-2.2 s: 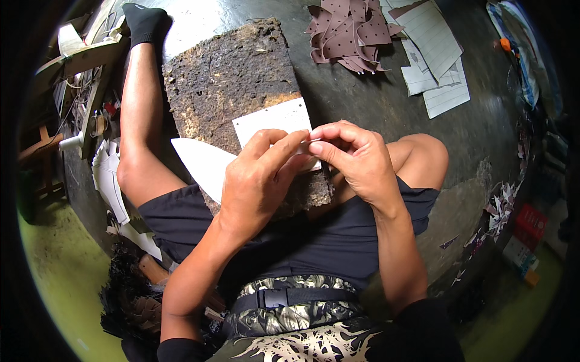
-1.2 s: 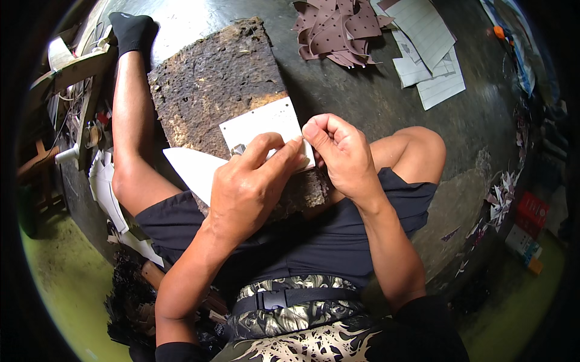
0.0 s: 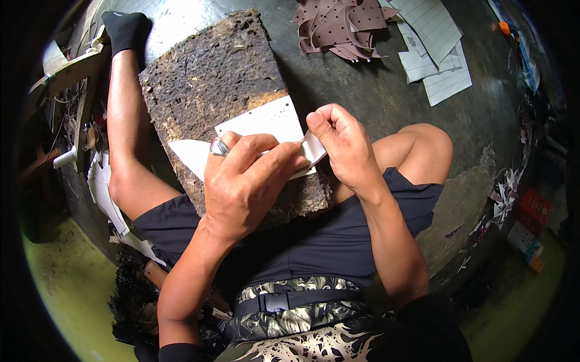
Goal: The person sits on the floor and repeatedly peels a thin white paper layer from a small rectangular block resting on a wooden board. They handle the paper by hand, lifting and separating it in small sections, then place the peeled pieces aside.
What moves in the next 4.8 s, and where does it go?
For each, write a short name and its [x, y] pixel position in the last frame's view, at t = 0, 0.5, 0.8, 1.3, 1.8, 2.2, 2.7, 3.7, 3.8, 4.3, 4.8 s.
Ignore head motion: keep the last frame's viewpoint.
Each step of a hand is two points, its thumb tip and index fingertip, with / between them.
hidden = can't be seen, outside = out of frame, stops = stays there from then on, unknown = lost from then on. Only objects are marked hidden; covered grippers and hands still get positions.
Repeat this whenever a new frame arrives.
mauve dotted fabric piece with white backing: [198, 157] [308, 155] [304, 162] [299, 172] [308, 164] [306, 168] [311, 170] [317, 168] [316, 169] [320, 164] [321, 162]
right hand: [308, 114]/[308, 125] [309, 108]/[312, 118] [308, 106]/[313, 116] [308, 105]/[318, 108] [349, 117]/[360, 95] [304, 134]/[342, 87] [305, 127]/[327, 81] [309, 134]/[331, 103] [310, 133]/[332, 105] [318, 131]/[336, 112] [319, 132]/[334, 123]

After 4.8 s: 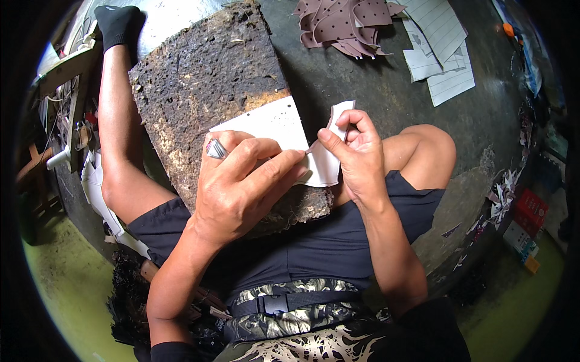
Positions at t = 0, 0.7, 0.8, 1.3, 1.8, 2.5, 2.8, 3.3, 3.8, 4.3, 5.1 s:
mauve dotted fabric piece with white backing: [323, 165] [315, 170] [316, 169] [320, 166] [321, 163] [352, 125] [273, 197] [168, 244] [271, 191] [366, 17] [347, 8]
left hand: [291, 174]/[295, 156] [295, 168]/[297, 153] [295, 168]/[296, 154] [296, 165]/[295, 153] [297, 160]/[294, 152] [311, 160]/[308, 169] [209, 159]/[249, 131] [116, 288]/[105, 235] [223, 198]/[241, 151] [296, 226]/[302, 204] [351, 310]/[376, 302]
right hand: [320, 131]/[336, 122] [305, 143]/[310, 137] [307, 141]/[310, 140] [314, 137]/[314, 142] [317, 137]/[316, 142] [377, 110]/[370, 110] [376, 294]/[349, 268] [312, 270]/[295, 239] [319, 205]/[306, 169] [375, 5]/[372, 4] [301, 256]/[314, 182]

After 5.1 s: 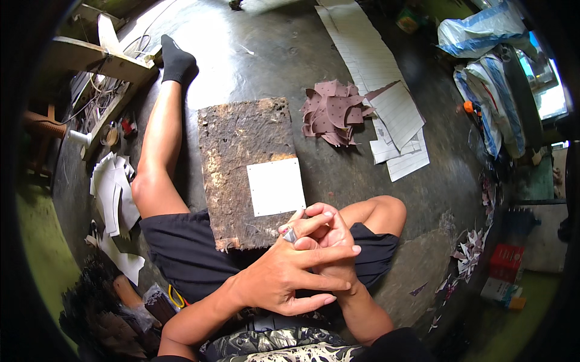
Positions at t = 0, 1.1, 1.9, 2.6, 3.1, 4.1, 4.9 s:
mauve dotted fabric piece with white backing: hidden hidden [96, 203] [110, 202] [108, 201] [280, 196] [304, 181]
left hand: [329, 301]/[347, 287] [281, 257]/[284, 236] [257, 299]/[264, 286] [116, 203]/[109, 200] [103, 203]/[97, 194] [257, 212]/[249, 200] [293, 203]/[296, 191]
right hand: [295, 243]/[304, 207] [281, 299]/[278, 287] [348, 105]/[349, 102] [354, 148]/[355, 141] [352, 177]/[350, 170] [299, 204]/[298, 198] [305, 192]/[300, 188]

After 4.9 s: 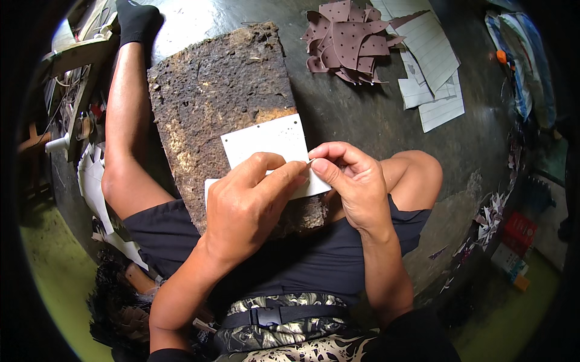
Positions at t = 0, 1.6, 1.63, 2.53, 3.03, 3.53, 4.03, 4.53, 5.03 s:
mauve dotted fabric piece with white backing: [306, 185] [309, 182] [309, 182] [281, 219] [292, 212] [305, 206] [310, 205] [317, 200] [324, 190]
right hand: [314, 160]/[307, 154] [306, 147]/[307, 158] [307, 147]/[307, 158] [312, 140]/[311, 150] [313, 135]/[316, 145] [317, 130]/[320, 139] [316, 129]/[321, 138] [320, 128]/[327, 136] [329, 122]/[336, 129]

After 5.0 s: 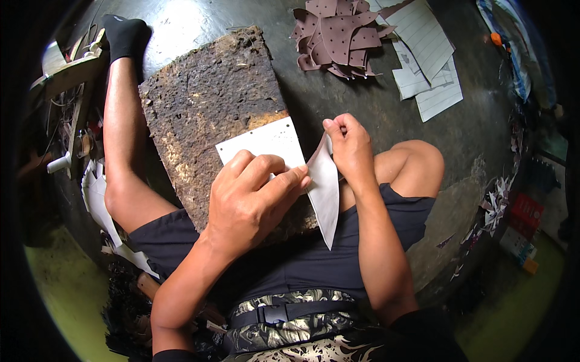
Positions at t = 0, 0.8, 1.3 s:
mauve dotted fabric piece with white backing: [324, 188] [276, 164] [276, 164]
left hand: [300, 184]/[297, 172] [320, 236]/[323, 194] [318, 265]/[329, 251]
right hand: [326, 119]/[333, 126] [295, 340]/[259, 275] [267, 334]/[237, 319]

